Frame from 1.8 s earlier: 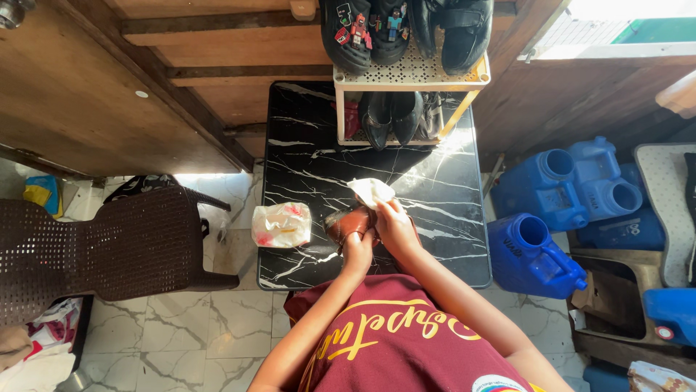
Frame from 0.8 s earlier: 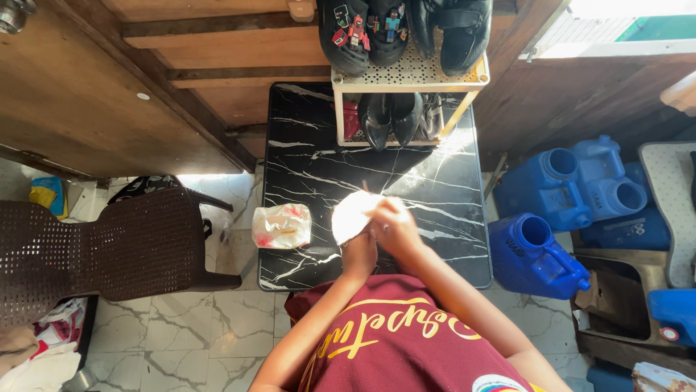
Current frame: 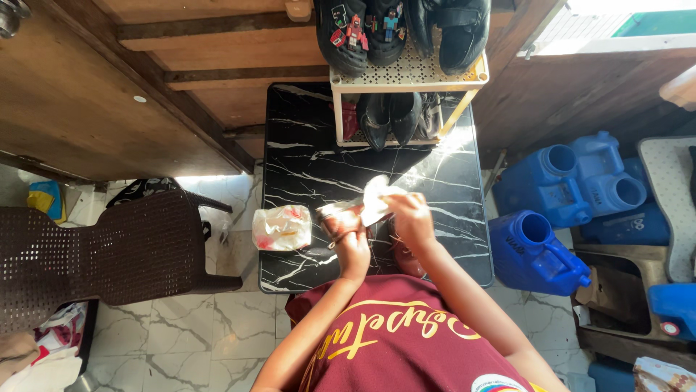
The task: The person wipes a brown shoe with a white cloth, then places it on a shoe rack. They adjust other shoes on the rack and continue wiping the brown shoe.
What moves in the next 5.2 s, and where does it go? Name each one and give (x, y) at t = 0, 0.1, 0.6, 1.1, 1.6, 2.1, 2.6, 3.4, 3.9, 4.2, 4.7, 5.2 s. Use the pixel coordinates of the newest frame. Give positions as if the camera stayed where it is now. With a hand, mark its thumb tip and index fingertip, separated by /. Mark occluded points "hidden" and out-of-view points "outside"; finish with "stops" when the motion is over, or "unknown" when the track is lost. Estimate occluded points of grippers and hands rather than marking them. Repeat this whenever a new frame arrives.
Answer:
brown lace-up shoe: (346, 219) (349, 212) (364, 206) (363, 221) (362, 220) (354, 192) (356, 200) (352, 192) (352, 197) (358, 199) (365, 204) (366, 206)
white cloth: (376, 199) (396, 189) (357, 204) (366, 199) (375, 188) (366, 199) (361, 201) (370, 204) (393, 201) (399, 199) (387, 196) (390, 197)
left hand: (362, 226)/(358, 221) (358, 221)/(360, 218) (350, 220)/(350, 211) (355, 221)/(356, 217) (351, 221)/(356, 218) (342, 212)/(350, 207) (355, 220)/(359, 216) (343, 212)/(347, 208) (341, 214)/(348, 206) (348, 213)/(354, 208) (360, 221)/(366, 217) (360, 223)/(366, 219)
right hand: (396, 206)/(384, 199) (412, 202)/(403, 189) (377, 221)/(366, 213) (392, 215)/(377, 201) (402, 207)/(390, 193) (380, 235)/(368, 219) (380, 224)/(372, 209) (368, 233)/(370, 226) (407, 206)/(406, 211) (417, 193)/(398, 187) (382, 210)/(384, 200) (385, 215)/(379, 207)

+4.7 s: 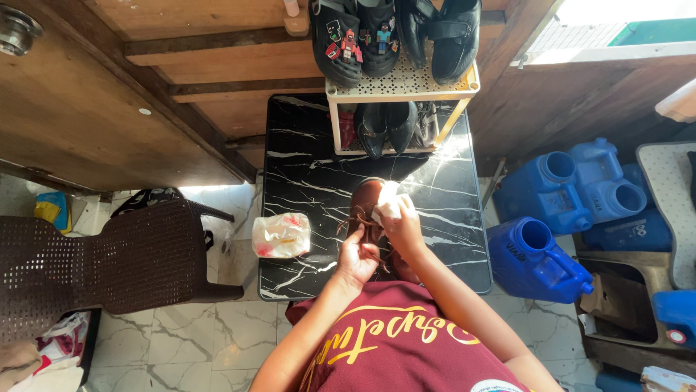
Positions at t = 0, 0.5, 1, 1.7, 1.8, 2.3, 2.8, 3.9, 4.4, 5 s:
brown lace-up shoe: (365, 209) (367, 211) (372, 215) (371, 225) (372, 228) (354, 243) (355, 240) (357, 243) (358, 242) (362, 230)
white cloth: (387, 201) (390, 202) (401, 196) (404, 185) (418, 184) (428, 212) stops
left hand: (361, 226)/(366, 222) (361, 228)/(367, 224) (368, 228)/(370, 219) (376, 232)/(377, 227) (372, 236)/(372, 231) (349, 238)/(356, 231) (344, 244)/(338, 237) (350, 228)/(349, 235) (362, 228)/(360, 235) (366, 225)/(361, 225)
right hand: (383, 215)/(384, 205) (386, 220)/(379, 212) (395, 202)/(398, 196) (397, 197)/(399, 192) (412, 195)/(415, 194) (432, 224)/(430, 208) (366, 241)/(364, 230) (362, 224)/(362, 234) (359, 244)/(353, 230) (369, 237)/(363, 230)

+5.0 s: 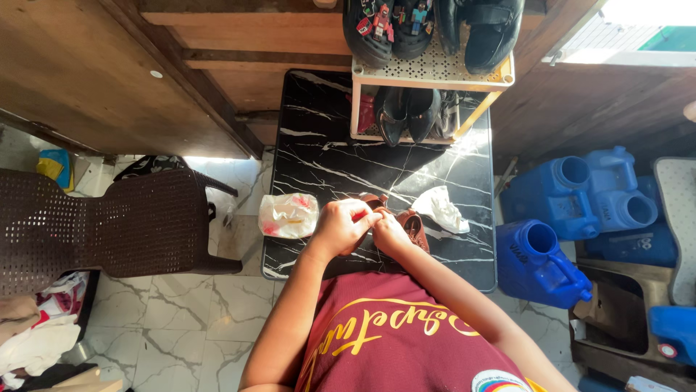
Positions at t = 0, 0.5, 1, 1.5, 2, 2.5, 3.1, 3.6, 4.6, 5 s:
left hand: (378, 215)/(372, 214) (373, 211)/(368, 208) (343, 213)/(342, 214) (320, 211)/(319, 213) (340, 199)/(334, 201) (379, 206)/(378, 204) (371, 234)/(364, 228) (373, 236)/(364, 227) (354, 219)/(353, 227) (352, 218)/(349, 227)
right hand: (376, 227)/(370, 220) (371, 218)/(368, 211) (416, 195)/(411, 203) (429, 203)/(425, 213) (395, 205)/(390, 207) (368, 243)/(358, 230) (375, 224)/(376, 221) (391, 221)/(396, 219) (398, 214)/(403, 215) (404, 208)/(408, 198)

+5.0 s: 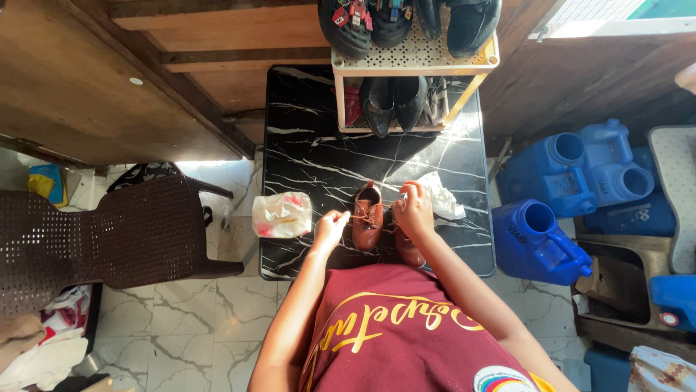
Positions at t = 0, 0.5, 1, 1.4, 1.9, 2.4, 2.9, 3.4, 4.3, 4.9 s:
left hand: (348, 214)/(345, 223) (352, 207)/(355, 215) (342, 209)/(345, 218) (342, 213)/(349, 217) (361, 214)/(365, 207) (362, 216)/(365, 211) (363, 211)/(368, 211) (365, 216)/(362, 215) (346, 224)/(340, 222) (364, 239)/(355, 227)
right hand: (398, 202)/(401, 192) (379, 214)/(380, 206) (386, 212)/(389, 214) (380, 214)/(380, 213) (372, 211)/(367, 213) (370, 221)/(371, 217) (371, 220)/(375, 217) (375, 217)/(370, 210) (394, 217)/(394, 213) (377, 221)/(375, 208)

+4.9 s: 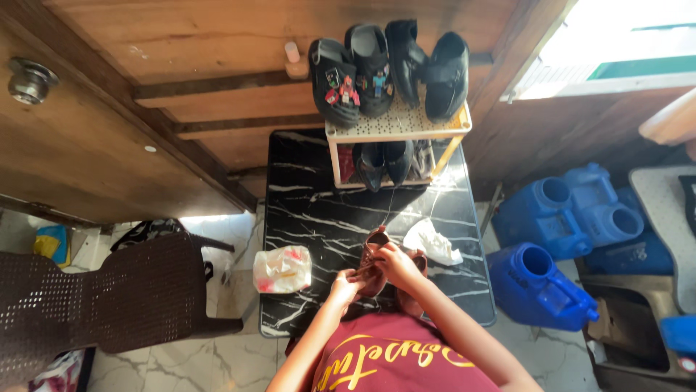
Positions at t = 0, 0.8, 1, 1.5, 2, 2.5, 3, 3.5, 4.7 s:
brown lace-up shoe: (372, 265) (439, 98) (425, 99) (414, 99) (407, 103) (407, 103) (407, 103) (407, 103) (418, 105)
brown lace-up shoe: (412, 282) (412, 282) (412, 282) (412, 282) (412, 282) (413, 292) (391, 299) (377, 166) (379, 92)
white cloth: (432, 242) (432, 242) (432, 242) (432, 242) (432, 242) (425, 245) (439, 282) stops
left hand: (364, 282)/(355, 271) (417, 143)/(406, 126) (411, 144)/(397, 132) (409, 151)/(398, 141) (389, 202)/(383, 170) (408, 299)/(412, 280) (390, 308)/(381, 287) (370, 182)/(363, 169) (376, 111)/(385, 97)
right hand: (376, 263)/(373, 251) (443, 112)/(446, 94) (432, 114)/(435, 98) (416, 130)/(416, 101) (425, 213)/(435, 188) (428, 275)/(420, 261) (430, 276)/(434, 259) (422, 186)/(428, 159) (409, 138)/(430, 100)

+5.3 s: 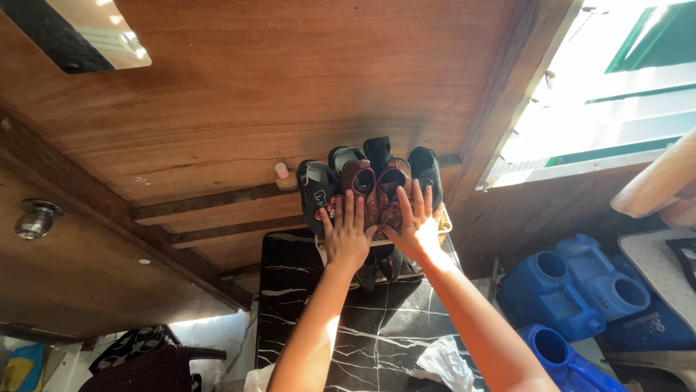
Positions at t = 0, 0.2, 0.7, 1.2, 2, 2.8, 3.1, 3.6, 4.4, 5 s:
brown lace-up shoe: (394, 194) (393, 197) (399, 211) (399, 211) (399, 211) (403, 261) (400, 261) (402, 265) (401, 279) (403, 277)
brown lace-up shoe: (360, 194) (360, 198) (362, 214) (362, 214) (362, 214) (360, 275) (360, 275) (359, 285) (353, 270) (357, 271)
white plastic shoe rack: (382, 244) (382, 244) (382, 244) (380, 273) (367, 387) stops
black clog with red charms: (318, 195) (318, 195) (318, 195) (318, 195) (318, 195) (299, 264) (308, 257) (300, 275) (304, 285) (304, 285)
black strap shoe: (426, 177) (426, 177) (426, 177) (426, 177) (426, 177) (426, 177) (426, 177) (426, 177) (430, 277) (431, 269)
left hand: (375, 228)/(357, 195) (373, 236)/(361, 200) (348, 245)/(326, 224) (331, 257)/(300, 235) (311, 300)/(296, 277) (314, 271)/(310, 265) (330, 267)/(327, 259) (332, 266)/(327, 263) (386, 294)/(382, 273) (392, 300)/(393, 290)
right hand: (384, 230)/(401, 187) (387, 232)/(402, 183) (404, 241)/(424, 221) (421, 254)/(425, 250) (397, 316)/(399, 301) (370, 299)/(379, 275) (365, 303)/(371, 277) (367, 306)/(372, 278) (408, 227)/(406, 217) (389, 225)/(389, 218)

